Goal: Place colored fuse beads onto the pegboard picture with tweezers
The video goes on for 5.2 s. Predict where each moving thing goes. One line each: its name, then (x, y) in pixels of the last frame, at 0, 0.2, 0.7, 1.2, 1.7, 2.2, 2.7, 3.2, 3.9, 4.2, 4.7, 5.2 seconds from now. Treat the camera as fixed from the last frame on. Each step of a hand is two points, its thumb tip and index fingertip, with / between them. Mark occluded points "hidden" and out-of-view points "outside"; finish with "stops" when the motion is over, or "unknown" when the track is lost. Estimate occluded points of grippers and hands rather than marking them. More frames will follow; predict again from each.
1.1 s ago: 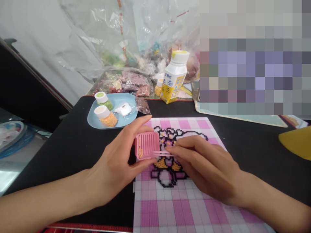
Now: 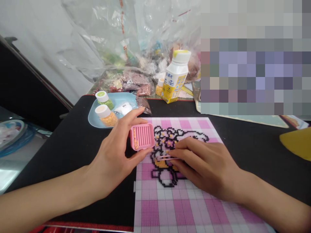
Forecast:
pink ridged bead tray: (142, 137) (142, 137) (151, 150) (154, 155) (154, 155) (141, 133) (142, 135) stops
pink tweezers: (168, 157) (168, 157) (167, 154) (161, 158) (161, 158) (169, 156) stops
left hand: (149, 147)/(143, 110) (149, 147)/(144, 110) (156, 163)/(157, 121) (159, 169)/(160, 124) (158, 168)/(161, 124) (148, 144)/(138, 105) (149, 146)/(140, 107) stops
right hand: (174, 159)/(172, 156) (174, 159)/(171, 155) (181, 157)/(170, 151) (181, 163)/(165, 156) (181, 163)/(166, 157) (175, 157)/(173, 154) (174, 157)/(173, 154) (174, 157)/(172, 153) (174, 158)/(173, 155) stops

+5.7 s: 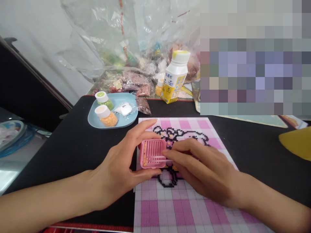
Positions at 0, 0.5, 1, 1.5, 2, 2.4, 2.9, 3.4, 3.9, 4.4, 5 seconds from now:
pink ridged bead tray: (153, 153) (153, 153) (138, 130) (141, 134) (141, 135) (141, 136) (142, 136) (152, 151) (153, 152) (153, 153) (139, 132)
pink tweezers: (160, 159) (161, 158) (169, 157) (167, 159) (166, 159) (166, 159) (168, 160) (161, 158) (160, 158) (160, 159) (168, 156)
left hand: (159, 169)/(156, 121) (158, 169)/(154, 122) (147, 141)/(134, 103) (149, 144)/(138, 106) (149, 145)/(139, 107) (149, 145)/(140, 108) (149, 147)/(140, 108) (157, 166)/(152, 120) (158, 168)/(153, 122) (158, 168)/(154, 122) (148, 142)/(136, 104)
right hand: (180, 163)/(164, 157) (179, 162)/(166, 155) (180, 158)/(174, 154) (174, 160)/(171, 157) (175, 160)/(170, 158) (175, 160)/(170, 158) (178, 159)/(172, 156) (180, 162)/(166, 157) (178, 162)/(165, 157) (178, 163)/(165, 158) (175, 157)/(173, 155)

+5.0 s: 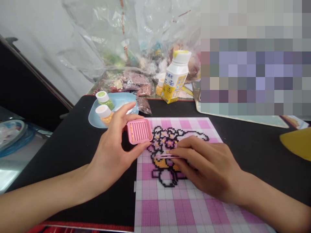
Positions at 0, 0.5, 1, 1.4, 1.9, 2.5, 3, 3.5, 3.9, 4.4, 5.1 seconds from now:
pink ridged bead tray: (139, 131) (141, 134) (142, 135) (143, 136) (147, 143) (146, 143) (141, 135) (140, 134) (141, 134) (141, 134) (145, 140)
pink tweezers: (169, 156) (168, 157) (168, 158) (168, 158) (170, 150) (170, 151) (170, 151) (168, 156) (168, 157) (168, 157) (182, 156)
left hand: (148, 142)/(136, 104) (150, 145)/(138, 106) (150, 146)/(140, 107) (150, 146)/(142, 109) (152, 153)/(148, 113) (151, 154)/(147, 113) (147, 144)/(141, 108) (148, 143)/(142, 108) (148, 143)/(141, 107) (148, 144)/(141, 108) (156, 160)/(152, 107)
right hand: (176, 157)/(173, 155) (173, 159)/(171, 156) (174, 158)/(171, 156) (173, 158)/(171, 155) (180, 152)/(174, 147) (180, 152)/(174, 149) (181, 151)/(175, 148) (175, 158)/(172, 155) (174, 158)/(171, 154) (174, 158)/(170, 154) (187, 155)/(184, 151)

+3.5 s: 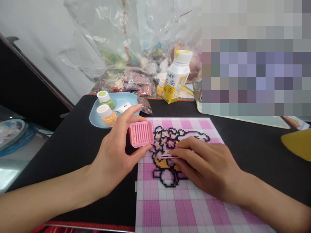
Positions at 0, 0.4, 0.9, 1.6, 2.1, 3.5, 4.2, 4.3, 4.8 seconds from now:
pink ridged bead tray: (141, 134) (142, 134) (142, 134) (146, 140) (148, 153) (171, 172) (169, 191) (156, 169) (159, 169)
pink tweezers: (169, 156) (169, 157) (169, 157) (183, 156) (187, 157) (190, 164) (191, 172) (193, 166) (184, 163)
left hand: (149, 143)/(143, 107) (149, 143)/(142, 107) (149, 144)/(142, 108) (157, 160)/(154, 107) (157, 176)/(167, 117) (184, 228)/(184, 143) (170, 146)/(196, 193) (157, 136)/(180, 162) (156, 140)/(180, 170)
right hand: (176, 158)/(173, 155) (175, 158)/(172, 154) (175, 158)/(171, 154) (188, 155)/(185, 151) (190, 157)/(190, 152) (176, 184)/(180, 152) (191, 221)/(178, 154) (206, 202)/(180, 150) (188, 165)/(183, 161)

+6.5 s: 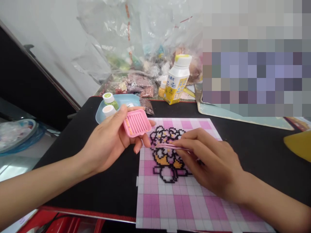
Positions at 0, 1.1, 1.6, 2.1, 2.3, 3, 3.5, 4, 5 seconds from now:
pink ridged bead tray: (137, 123) (138, 135) (140, 137) (141, 138) (141, 138) (145, 149) (144, 150) (144, 149) (141, 143)
pink tweezers: (168, 146) (167, 151) (168, 152) (167, 152) (168, 152) (165, 155) (165, 155) (166, 155) (168, 151)
left hand: (128, 105)/(146, 113) (152, 145)/(147, 124) (151, 148)/(147, 126) (154, 147)/(149, 127) (154, 148)/(149, 128) (153, 161)/(154, 135) (152, 162)/(154, 136) (152, 161)/(153, 136) (147, 152)/(148, 130)
right hand: (181, 150)/(175, 144) (174, 152)/(170, 150) (174, 153)/(170, 150) (174, 154)/(170, 150) (174, 154)/(170, 150) (178, 156)/(168, 151) (175, 156)/(169, 153) (175, 155)/(169, 152) (178, 154)/(173, 150)

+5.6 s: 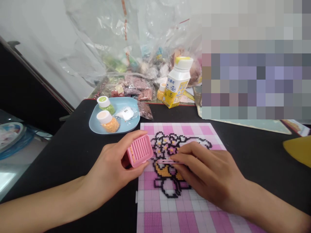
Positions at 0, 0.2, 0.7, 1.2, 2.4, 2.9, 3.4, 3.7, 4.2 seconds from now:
pink ridged bead tray: (140, 151) (140, 151) (141, 151) (141, 151) (153, 183) (154, 182) (139, 148) stops
pink tweezers: (170, 161) (170, 161) (170, 162) (170, 162) (161, 174) (161, 176) (170, 158) stops
left hand: (147, 161)/(146, 136) (148, 162)/(147, 137) (147, 162)/(147, 137) (147, 162)/(148, 137) (155, 196)/(164, 160) (157, 197)/(164, 159) (148, 159)/(145, 132) (149, 160)/(146, 134) (150, 161)/(147, 134)
right hand: (178, 163)/(175, 160) (178, 164)/(173, 160) (177, 164)/(173, 159) (177, 165)/(173, 159) (185, 179)/(165, 171) (187, 179)/(166, 172) (185, 162)/(177, 156) (179, 160)/(176, 159) (178, 162)/(174, 159)

